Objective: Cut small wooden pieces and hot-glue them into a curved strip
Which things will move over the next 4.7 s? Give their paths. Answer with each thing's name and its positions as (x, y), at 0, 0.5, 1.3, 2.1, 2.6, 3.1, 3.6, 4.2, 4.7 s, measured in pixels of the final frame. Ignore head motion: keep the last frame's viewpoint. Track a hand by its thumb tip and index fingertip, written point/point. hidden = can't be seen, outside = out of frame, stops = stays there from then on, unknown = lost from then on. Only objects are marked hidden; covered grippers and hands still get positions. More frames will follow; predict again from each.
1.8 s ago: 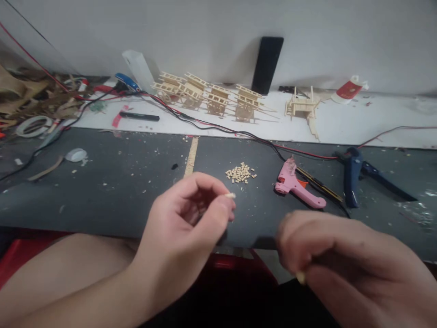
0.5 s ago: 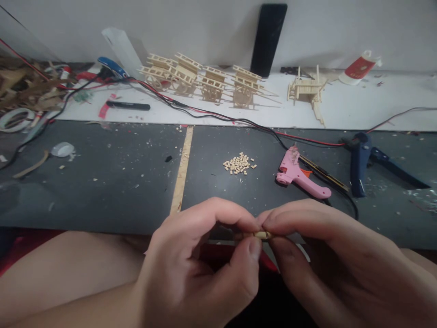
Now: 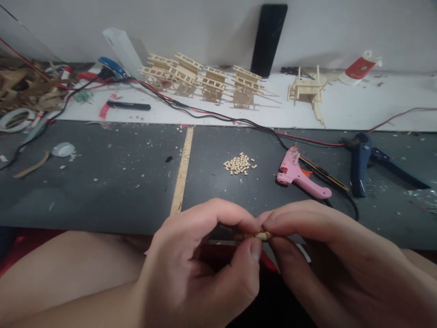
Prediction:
left hand: (249, 234)/(263, 237) (248, 239)/(263, 239) (248, 240)/(265, 238) (246, 241)/(264, 242) (245, 241)/(262, 242) (244, 244)/(263, 245) (244, 241)/(263, 240) (253, 235)/(266, 240) (254, 241)/(265, 243)
right hand: (278, 237)/(266, 232) (279, 240)/(266, 232) (279, 242)/(265, 237) (249, 240)/(254, 223) (269, 242)/(263, 229) (284, 245)/(268, 238) (282, 248)/(265, 241) (246, 236)/(253, 221) (275, 243)/(269, 236)

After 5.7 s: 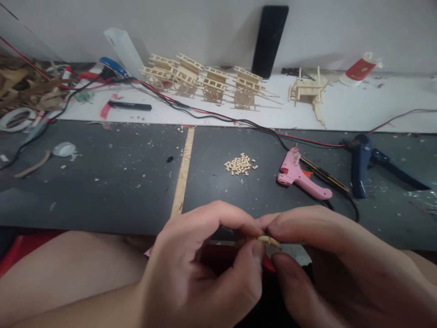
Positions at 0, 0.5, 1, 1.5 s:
curved strip of glued wooden segments: (265, 239) (240, 188) (245, 196) (242, 199)
left hand: (254, 240)/(269, 243) (245, 189)/(239, 191) (253, 198)/(246, 214) (248, 203)/(237, 219)
right hand: (272, 241)/(267, 220) (301, 208)/(296, 187) (279, 207)/(271, 204) (340, 170)/(343, 146)

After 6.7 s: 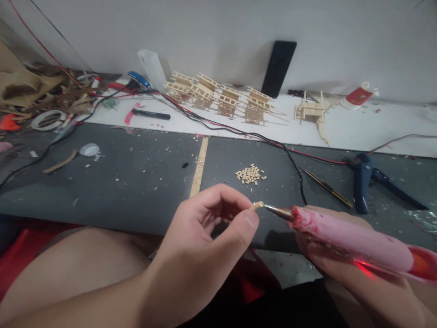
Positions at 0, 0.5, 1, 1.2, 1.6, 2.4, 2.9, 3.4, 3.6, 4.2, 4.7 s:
curved strip of glued wooden segments: (256, 206) (255, 206) (227, 183) (226, 183) (186, 152) (265, 203) (286, 221) (287, 228) (285, 232) (294, 221) (267, 211)
pink hot glue gun: hidden (355, 243) (390, 180) (402, 159) (411, 148) (331, 202) stops
left hand: (268, 203)/(254, 202) (253, 209)/(252, 216) (232, 184)/(227, 196) (228, 182)/(224, 196) (194, 153)/(192, 167) (260, 206)/(259, 213) (298, 229)/(285, 227) (297, 224)/(292, 230) (295, 224)/(292, 239) (249, 179)/(295, 222) (275, 213)/(267, 219)

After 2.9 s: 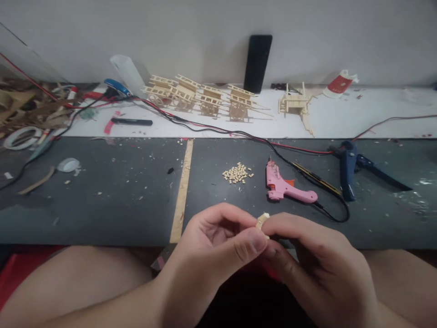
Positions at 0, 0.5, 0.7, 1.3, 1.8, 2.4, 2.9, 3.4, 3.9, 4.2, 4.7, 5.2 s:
curved strip of glued wooden segments: (261, 223) (261, 231) (259, 235) (269, 222) (244, 214) (214, 190) (225, 190) (247, 217) (248, 225) stops
small cut wooden piece: hidden hidden hidden hidden hidden hidden hidden (266, 215) (265, 225) (265, 226) stops
left hand: (269, 231)/(258, 231) (266, 227)/(265, 232) (264, 227)/(265, 242) (213, 185)/(268, 224) (251, 215)/(244, 222) (218, 190)/(218, 204) (225, 191)/(223, 200) (246, 219)/(242, 222) (252, 236)/(248, 233) (253, 236)/(250, 231) (254, 234)/(252, 231) (257, 238)/(249, 233)
right hand: (261, 236)/(255, 239) (262, 241)/(260, 254) (258, 244)/(255, 250) (268, 232)/(271, 254) (264, 215)/(256, 208) (254, 171)/(252, 176) (251, 166)/(250, 175) (269, 209)/(262, 216) (267, 223)/(260, 224) (267, 226)/(260, 223) (265, 226)/(257, 224) (267, 228)/(260, 227)

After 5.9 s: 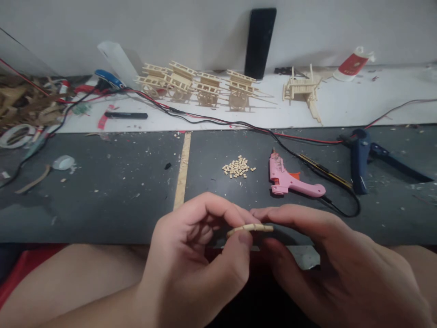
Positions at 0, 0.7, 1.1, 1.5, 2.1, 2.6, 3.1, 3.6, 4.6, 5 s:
curved strip of glued wooden segments: (251, 228) (254, 230) (256, 229) (258, 221) (260, 225) (257, 229) (258, 230) (258, 230) (264, 236) (256, 243)
left hand: (257, 226)/(253, 235) (265, 243)/(253, 239) (262, 236)/(253, 238) (257, 216)/(245, 227) (267, 229)/(248, 237) (264, 230)/(258, 233) (262, 236)/(259, 239) (264, 239)/(258, 236) (268, 246)/(266, 237) (260, 243)/(261, 251)
right hand: (268, 238)/(260, 226) (271, 233)/(264, 232) (277, 238)/(268, 233) (279, 224)/(269, 220) (281, 234)/(269, 232) (276, 239)/(266, 235) (269, 235)/(264, 235) (277, 243)/(271, 231) (282, 246)/(273, 219) (279, 249)/(264, 238)

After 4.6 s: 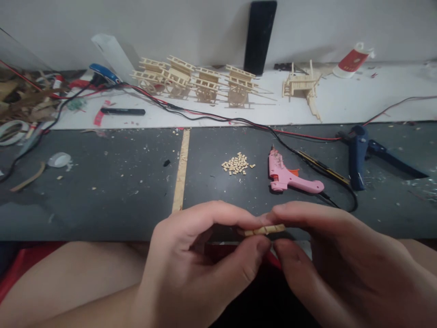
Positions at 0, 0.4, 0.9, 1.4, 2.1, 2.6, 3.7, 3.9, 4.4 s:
curved strip of glued wooden segments: (264, 231) (255, 238) (260, 238) (276, 239) (260, 240) (255, 238) (261, 243) (260, 234) (263, 238)
left hand: (268, 240)/(266, 231) (260, 238)/(261, 245) (262, 235)/(260, 241) (261, 238)/(279, 235) (258, 236)/(260, 241) (253, 234)/(252, 241) (265, 257)/(249, 244) (263, 246)/(249, 234) (265, 243)/(260, 244)
right hand: (281, 241)/(272, 214) (278, 243)/(264, 233) (278, 244)/(260, 235) unknown

